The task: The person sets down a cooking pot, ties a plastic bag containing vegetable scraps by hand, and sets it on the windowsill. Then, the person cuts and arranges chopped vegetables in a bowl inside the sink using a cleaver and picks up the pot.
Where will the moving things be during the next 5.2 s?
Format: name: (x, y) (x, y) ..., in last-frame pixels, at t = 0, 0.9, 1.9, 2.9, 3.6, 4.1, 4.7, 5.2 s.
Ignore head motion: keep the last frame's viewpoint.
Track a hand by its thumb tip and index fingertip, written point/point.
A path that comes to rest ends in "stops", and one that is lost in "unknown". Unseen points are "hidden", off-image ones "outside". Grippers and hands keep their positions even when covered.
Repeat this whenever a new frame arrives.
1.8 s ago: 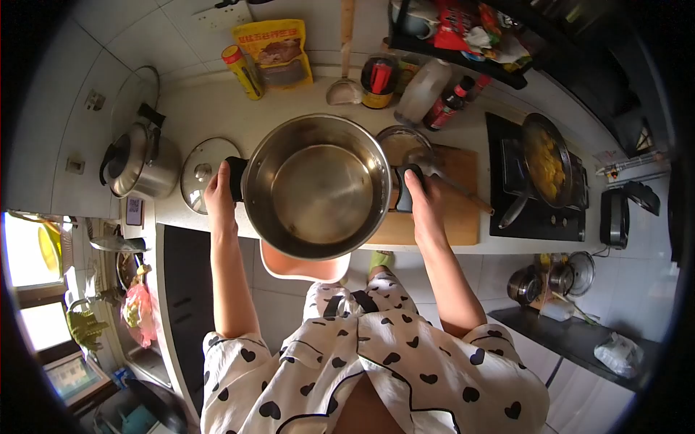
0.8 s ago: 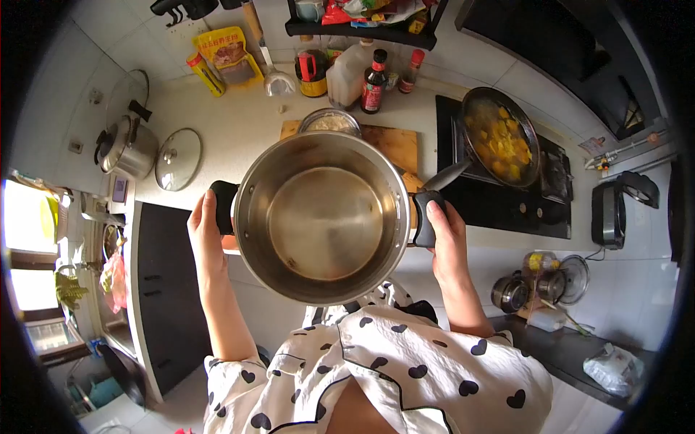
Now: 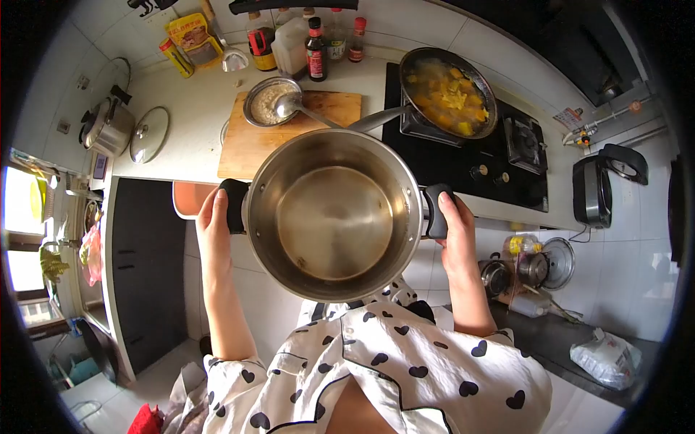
steel pot with two black handles: (333, 215) (450, 175) (462, 160) (462, 151) (464, 146) stops
left hand: (219, 192)/(228, 186) (356, 148)/(345, 146) (375, 111)/(366, 113) (378, 98)/(364, 103) (384, 89)/(372, 97) stops
right hand: (444, 195)/(433, 195) (515, 167)/(504, 170) (520, 169)/(510, 168) (522, 163)/(511, 165) (521, 162)/(509, 162) stops

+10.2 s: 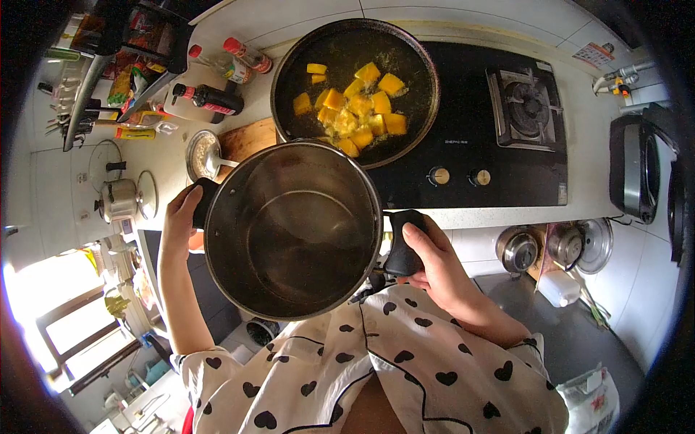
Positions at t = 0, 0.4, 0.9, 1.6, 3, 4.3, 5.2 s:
steel pot with two black handles: (293, 230) (296, 229) (302, 230) (322, 246) (190, 309) (132, 240) (145, 199)
left hand: (198, 188)/(206, 188) (197, 188)/(206, 187) (190, 192)/(201, 188) (205, 220)/(214, 210) (149, 295)/(153, 285) (108, 233)/(114, 227) (123, 203)/(128, 197)
right hand: (407, 227)/(399, 222) (414, 224)/(404, 218) (433, 226)/(421, 210) (463, 233)/(456, 205) (218, 315)/(228, 303) (140, 235)/(149, 232) (150, 186)/(162, 184)

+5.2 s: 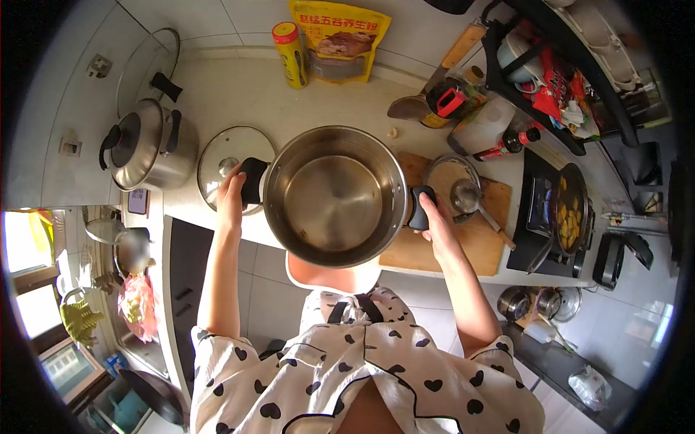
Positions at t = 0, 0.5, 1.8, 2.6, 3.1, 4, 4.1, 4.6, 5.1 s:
steel pot with two black handles: (337, 196) (323, 155) (315, 125) stops
left hand: (239, 172)/(243, 163) (242, 129)/(249, 135) (243, 99)/(249, 101) (270, 190)/(276, 176) (336, 289)/(347, 256) (200, 370)/(210, 336) (177, 372)/(185, 342) (137, 372)/(139, 350) (115, 338)/(117, 322)
right hand: (422, 195)/(417, 197) (397, 155)/(399, 159) (382, 126)/(386, 128) (347, 201)/(341, 204) (389, 282)/(373, 252) (225, 370)/(217, 331) (197, 371)/(189, 338) (140, 364)/(140, 346) (114, 329)/(118, 323)

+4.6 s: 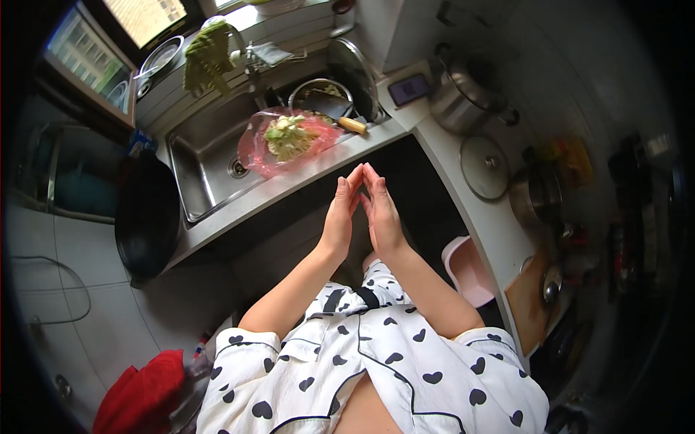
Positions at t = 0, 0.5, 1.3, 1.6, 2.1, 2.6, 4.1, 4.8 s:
pink plastic bag with vegetable scraps: (287, 141) (287, 141) (280, 141) (280, 142) (279, 142) (279, 143) (280, 134) (277, 126)
left hand: (341, 178)/(362, 167) (281, 121)/(294, 117) (291, 126)/(280, 112) (291, 131)/(284, 114) (282, 132)/(272, 115) (276, 134)/(267, 118) (264, 152)/(253, 140) (246, 138)/(247, 130)
right hand: (386, 180)/(367, 166) (301, 114)/(294, 118) (306, 127)/(305, 116) (317, 116)/(317, 114) (302, 115)/(305, 116) (311, 111)/(315, 113) (286, 76)/(282, 80) (285, 76)/(285, 82)

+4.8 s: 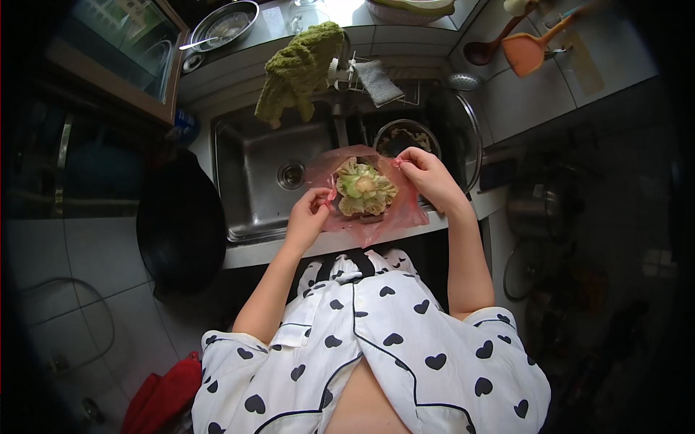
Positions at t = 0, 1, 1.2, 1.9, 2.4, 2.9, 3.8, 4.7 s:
pink plastic bag with vegetable scraps: (364, 195) (378, 197) (380, 197) (376, 194) (374, 193) (378, 216) (375, 205) (376, 195)
left hand: (327, 207)/(328, 191) (357, 196)/(361, 166) (386, 204)/(386, 171) (382, 167)/(374, 135) (367, 158)/(367, 150) (402, 172)/(406, 163) (372, 177)/(377, 172) (372, 152)/(372, 157)
right hand: (403, 163)/(399, 166) (408, 155)/(400, 146) (406, 150)/(398, 136) (386, 200)/(374, 156) (410, 153)/(398, 163) (373, 182)/(364, 172) (381, 187)/(378, 180) (398, 168)/(403, 162)

